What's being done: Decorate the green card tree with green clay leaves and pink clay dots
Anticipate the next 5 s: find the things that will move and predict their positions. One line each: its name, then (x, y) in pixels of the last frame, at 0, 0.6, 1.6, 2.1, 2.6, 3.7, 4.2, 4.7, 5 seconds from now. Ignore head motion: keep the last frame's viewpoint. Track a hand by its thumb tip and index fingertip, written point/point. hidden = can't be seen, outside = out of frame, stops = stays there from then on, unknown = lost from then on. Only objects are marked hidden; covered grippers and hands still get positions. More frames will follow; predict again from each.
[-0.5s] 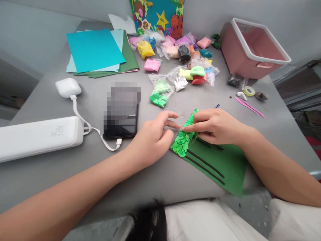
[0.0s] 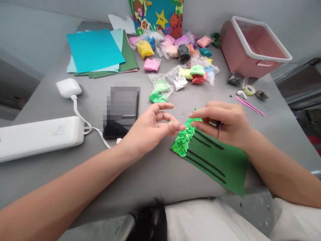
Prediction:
blue-handled metal craft tool: (219, 126) (215, 140) (221, 141) (223, 154) (227, 157) (220, 161) (223, 154) (224, 135) (224, 126)
small green clay lump: hidden (189, 134) (158, 122) (167, 140) hidden (178, 156) (176, 171) (170, 146) (171, 148)
green clay leaf: hidden hidden (198, 134) hidden hidden hidden hidden (186, 135) (188, 139)
left hand: (183, 122)/(174, 108) (199, 128)/(192, 117) (164, 112)/(164, 116) (173, 131)/(179, 131) (182, 141)/(190, 137) (184, 152)/(196, 137) (183, 179)/(203, 158) (166, 131)/(180, 127) (170, 134)/(184, 130)
right hand: (194, 124)/(190, 121) (191, 135)/(191, 136) (196, 137)/(201, 139) (199, 138)/(194, 144) (195, 146)/(198, 148) (192, 154)/(190, 152) (190, 165)/(197, 156) unknown

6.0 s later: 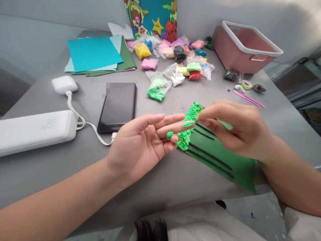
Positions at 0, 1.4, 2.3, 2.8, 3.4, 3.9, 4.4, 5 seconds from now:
blue-handled metal craft tool: (213, 120) (218, 148) (200, 138) (197, 142) (200, 131) (202, 128) (212, 142) (251, 110)
small green clay lump: (170, 135) (171, 139) hidden hidden hidden hidden hidden (178, 129)
green clay leaf: (189, 124) (191, 139) (185, 138) (183, 143) (182, 139) hidden hidden hidden
left hand: (168, 117)/(183, 118) (197, 141)/(188, 126) (172, 113)/(169, 108) (171, 116)/(170, 111) (172, 117)/(171, 112) (174, 120)/(170, 111) (193, 133)/(181, 111) (183, 118)/(183, 121)
right hand: (209, 123)/(201, 126) (201, 140)/(187, 144) (190, 138)/(190, 141) (186, 143)/(185, 144) (186, 137)/(186, 139) (186, 135)/(188, 135) (191, 135)/(184, 136) (226, 100)/(218, 109)

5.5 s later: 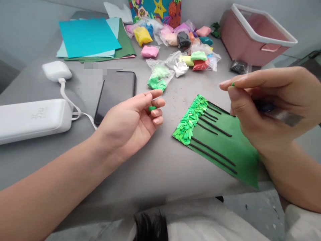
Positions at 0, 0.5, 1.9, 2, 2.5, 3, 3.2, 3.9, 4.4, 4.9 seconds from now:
blue-handled metal craft tool: (270, 108) (249, 113) (244, 148) (243, 147) (237, 128) (232, 106) (229, 106) (228, 115) (231, 112) (226, 106)
small green clay lump: (152, 108) (153, 119) (164, 137) (164, 136) (162, 144) (159, 128) (161, 133) (160, 131) stops
green clay leaf: (233, 84) hidden (203, 132) (204, 132) (204, 136) (205, 139) (203, 134) (198, 132) (194, 130) (191, 126)
left hand: (155, 97)/(160, 93) (163, 103)/(168, 101) (187, 118)/(199, 112) (187, 116)/(200, 111) (195, 151)/(200, 122) (179, 102)/(192, 100) (200, 129)/(197, 112) (199, 140)/(197, 117) (199, 130)/(190, 110) (199, 133)/(187, 109)
right hand: (229, 91)/(227, 88) (213, 106)/(213, 101) (198, 138)/(197, 140) (200, 133)/(195, 137) (199, 141)/(199, 132) (192, 146)/(207, 81) (194, 137)/(206, 82) (196, 135)/(207, 81) (196, 136)/(207, 85) (217, 117)/(214, 97)

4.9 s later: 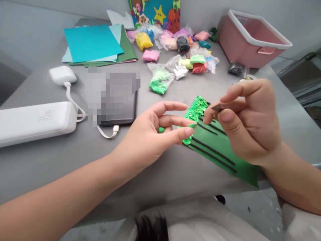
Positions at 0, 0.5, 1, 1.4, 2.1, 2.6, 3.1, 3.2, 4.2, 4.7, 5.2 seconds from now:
blue-handled metal craft tool: (223, 106) (230, 111) (224, 113) (227, 112) (232, 110) (227, 111) (224, 112) (224, 111) (208, 130) (200, 133) (199, 135)
green clay leaf: (192, 126) (190, 124) (189, 124) (189, 124) (190, 120) (191, 123) (191, 123) (191, 123) (189, 131) (185, 136) (186, 139)
left hand: (198, 132)/(187, 109) (194, 133)/(183, 110) (192, 133)/(182, 109) (193, 131)/(183, 109) (185, 116)/(184, 109) (192, 118)/(186, 111) (194, 117)/(187, 109) (194, 118)/(187, 110) (170, 99)/(175, 102) (168, 101)/(171, 99) (170, 104)/(171, 100)
right hand: (215, 116)/(212, 98) (206, 123)/(203, 127) (207, 124)/(203, 126) (204, 125)/(202, 127) (206, 122)/(204, 126) (206, 122)/(200, 128) (209, 119)/(200, 126) (209, 120)/(200, 126) (197, 132)/(193, 136) (190, 135)/(186, 138) (191, 138)/(187, 140)

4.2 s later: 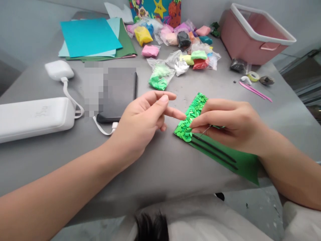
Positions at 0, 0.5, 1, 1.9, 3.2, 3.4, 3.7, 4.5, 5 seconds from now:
blue-handled metal craft tool: (209, 127) (201, 130) (200, 132) (205, 131) (217, 124) (221, 129) (278, 82) (293, 76) (247, 122)
small green clay lump: hidden hidden hidden hidden hidden hidden (170, 97) (160, 84) (202, 128)
green clay leaf: (190, 128) (186, 133) (186, 136) hidden hidden hidden hidden hidden hidden
left hand: (171, 95)/(176, 99) (169, 97)/(171, 95) (171, 100)/(172, 97) (173, 112)/(178, 108) (196, 114)/(184, 99) (201, 123)/(190, 101) (174, 93)/(175, 89) (166, 72)/(164, 81) (216, 130)/(202, 107)
right hand: (199, 129)/(194, 133) (191, 132)/(187, 135) (192, 135)/(187, 137) (199, 131)/(187, 136) (193, 123)/(186, 117) (194, 126)/(186, 123) (230, 85)/(232, 67) (247, 75)/(250, 64) (213, 129)/(205, 126)

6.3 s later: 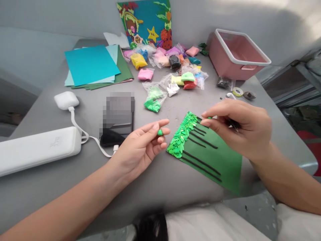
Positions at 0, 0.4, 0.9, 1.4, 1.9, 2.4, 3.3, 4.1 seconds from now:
blue-handled metal craft tool: (232, 123) (212, 130) (221, 142) (221, 150) (223, 152) (212, 139) (212, 124) (215, 122)
small green clay lump: (160, 133) (154, 143) (158, 149) (159, 153) (160, 155) (158, 156) hidden hidden
green clay leaf: (210, 118) (183, 123) hidden hidden hidden hidden (184, 140) (180, 139)
left hand: (161, 126)/(166, 123) (160, 127)/(161, 133) (162, 127)/(180, 126) (160, 130)/(184, 129) (158, 135)/(185, 130) (166, 160)/(186, 132) (174, 142)/(180, 133) (174, 141)/(180, 132)
right hand: (204, 119)/(199, 120) (188, 125)/(185, 127) (191, 139)/(189, 138) (185, 146)/(184, 143) (187, 146)/(183, 144) (185, 149)/(184, 139) (197, 155)/(190, 120) (194, 135)/(189, 140)

